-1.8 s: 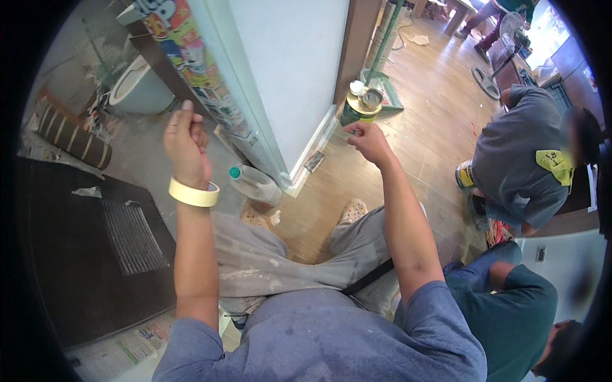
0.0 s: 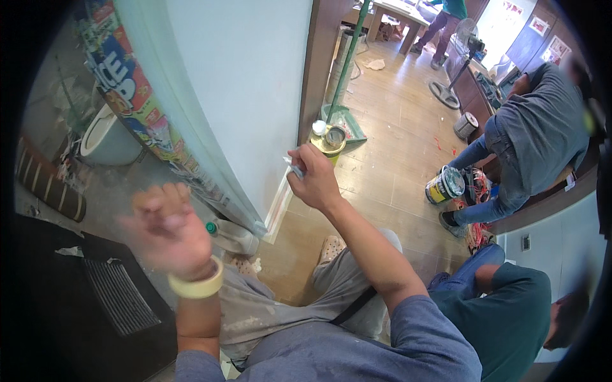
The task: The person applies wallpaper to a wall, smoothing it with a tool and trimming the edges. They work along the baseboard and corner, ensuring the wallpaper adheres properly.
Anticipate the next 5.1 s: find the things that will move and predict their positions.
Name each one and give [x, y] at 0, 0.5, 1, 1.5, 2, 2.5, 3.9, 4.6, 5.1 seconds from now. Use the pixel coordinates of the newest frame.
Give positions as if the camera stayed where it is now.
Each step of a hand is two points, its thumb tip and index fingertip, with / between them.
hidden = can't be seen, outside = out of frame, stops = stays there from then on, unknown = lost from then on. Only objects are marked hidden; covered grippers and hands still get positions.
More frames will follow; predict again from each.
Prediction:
small flat gray scraper: [295, 168] [295, 210] [294, 219] [303, 205] [303, 212] [307, 216] [306, 224] [304, 215] [313, 180]
right hand: [292, 175]/[295, 163] [276, 220]/[273, 212] [263, 245]/[250, 231] [281, 244]/[266, 238] [285, 250]/[268, 240] [287, 253]/[272, 245] [283, 263]/[272, 253] [278, 252]/[270, 245] [302, 175]/[305, 170]

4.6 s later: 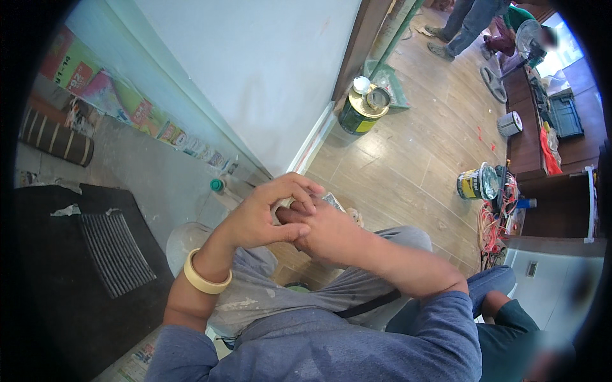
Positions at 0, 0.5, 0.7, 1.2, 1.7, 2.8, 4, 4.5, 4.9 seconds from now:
small flat gray scraper: [331, 202] [344, 147] [315, 181] [286, 212] [278, 202] [277, 203] [284, 201] [279, 210] [280, 210]
left hand: [310, 234]/[305, 217] [68, 88]/[52, 73] [150, 69]/[72, 76] [106, 127]/[73, 130] [118, 117]/[75, 130] [113, 138]/[73, 146] [110, 155]/[74, 150] [109, 153]/[74, 144] [110, 151]/[76, 141]
right hand: [291, 238]/[282, 228] [331, 137]/[336, 132] [312, 168]/[315, 169] [286, 199]/[287, 201] [281, 188]/[280, 189] [281, 189]/[278, 190] [287, 186]/[285, 188] [280, 195]/[281, 197] [279, 195]/[280, 197]

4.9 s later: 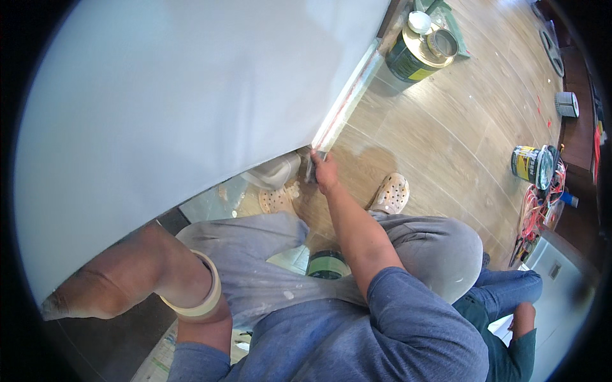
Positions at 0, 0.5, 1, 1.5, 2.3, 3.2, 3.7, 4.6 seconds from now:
small flat gray scraper: [313, 167] [319, 167] [321, 160] [319, 158] [315, 166] [336, 127] [317, 153] [310, 167]
right hand: [311, 150]/[313, 151] [319, 148]/[320, 151] [323, 141]/[321, 144] [316, 142]/[318, 146] [314, 148]/[317, 150] [337, 109]/[343, 114] [316, 136]/[324, 140] [306, 153]/[315, 156]

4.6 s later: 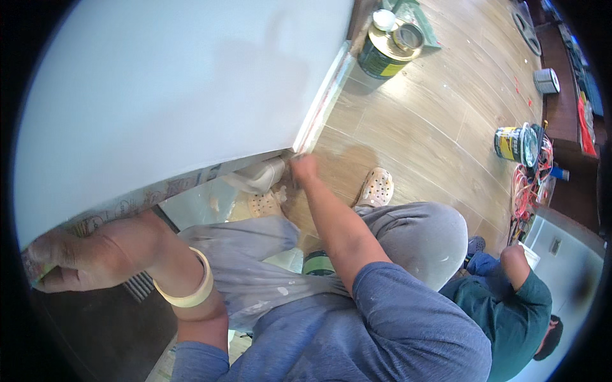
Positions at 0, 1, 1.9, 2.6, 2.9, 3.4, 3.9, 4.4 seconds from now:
right hand: [289, 157]/[299, 160] [299, 171]/[297, 169] [290, 164]/[299, 147] stops

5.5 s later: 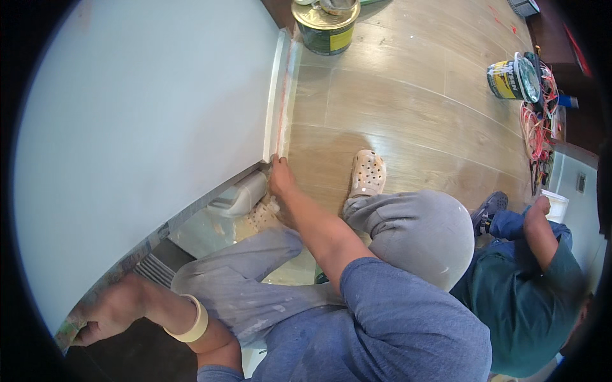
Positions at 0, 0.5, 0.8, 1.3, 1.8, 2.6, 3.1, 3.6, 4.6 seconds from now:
small flat gray scraper: hidden hidden [268, 145] hidden hidden hidden hidden [280, 84] hidden
right hand: [274, 175]/[276, 153] [280, 164]/[286, 148] [261, 155]/[272, 143] [267, 100]/[281, 98] [270, 110]/[279, 102] [265, 134]/[276, 123] [270, 101]/[281, 93] [277, 83]/[284, 77] [272, 95]/[283, 79]

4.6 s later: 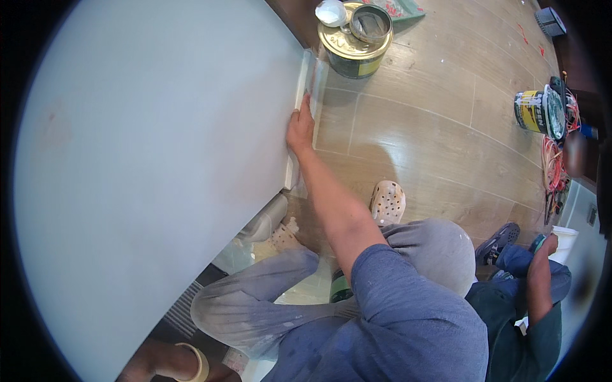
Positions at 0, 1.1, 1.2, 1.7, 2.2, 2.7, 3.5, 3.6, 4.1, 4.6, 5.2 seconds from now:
small flat gray scraper: hidden [336, 277] [329, 315] [289, 268] [285, 214] [300, 228] [317, 240] [313, 242] [300, 251] [304, 229] [298, 177]
left hand: [104, 371]/[87, 354] [222, 307]/[211, 297] [252, 321]/[242, 312] [266, 300]/[264, 289] [222, 281]/[229, 280] [132, 292]/[143, 288] [139, 263]/[138, 253] [139, 265]/[136, 254] [132, 265]/[131, 255] [136, 262]/[136, 257] [140, 267]/[139, 261]
right hand: [297, 117]/[308, 99] [334, 284]/[324, 275] [326, 318]/[317, 309] [300, 275]/[281, 267] [298, 231]/[279, 211] [316, 229]/[312, 221] [329, 236]/[319, 230] [325, 237]/[315, 232] [315, 244]/[305, 240] [316, 227]/[315, 218] [309, 185]/[313, 178]

